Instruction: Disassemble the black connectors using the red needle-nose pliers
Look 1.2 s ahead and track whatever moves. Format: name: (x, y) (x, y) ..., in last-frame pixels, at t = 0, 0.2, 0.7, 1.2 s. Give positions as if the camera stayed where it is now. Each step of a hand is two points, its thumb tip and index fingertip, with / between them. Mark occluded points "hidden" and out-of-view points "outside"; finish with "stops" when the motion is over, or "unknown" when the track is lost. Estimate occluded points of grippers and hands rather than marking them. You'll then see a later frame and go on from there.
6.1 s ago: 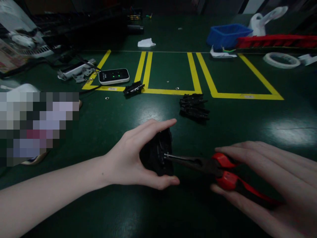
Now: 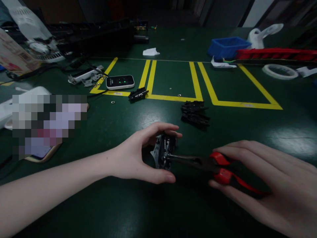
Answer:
red needle-nose pliers: (217, 167) (222, 162) (230, 142) (226, 144)
left hand: (166, 184)/(183, 130) (163, 179)/(185, 127) (164, 173)/(184, 125) (169, 170)/(179, 140)
right hand: (212, 177)/(211, 155) (214, 173)/(216, 150) (228, 152)/(214, 135) (248, 184)/(205, 142)

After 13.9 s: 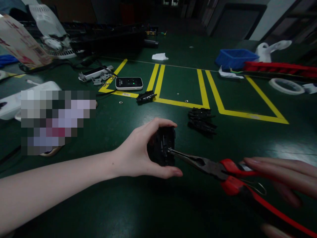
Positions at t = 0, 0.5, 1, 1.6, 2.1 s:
red needle-nose pliers: hidden hidden (234, 163) (268, 156) (259, 156)
black connector: (163, 145) (162, 150) (164, 149) (165, 148) (161, 130)
left hand: (184, 176)/(177, 128) (180, 178)/(180, 141) (181, 173)/(183, 134) (182, 171)/(183, 134) (177, 148)/(171, 114)

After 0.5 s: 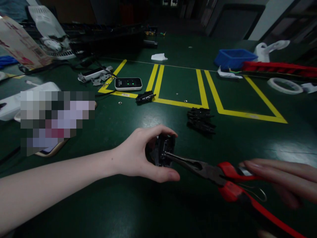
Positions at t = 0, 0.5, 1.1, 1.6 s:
red needle-nose pliers: hidden (232, 162) (265, 155) (256, 155)
black connector: (161, 150) (163, 148) (164, 148) (160, 130)
left hand: (179, 178)/(179, 140) (180, 173)/(182, 134) (181, 171)/(182, 134) (176, 148)/(170, 113)

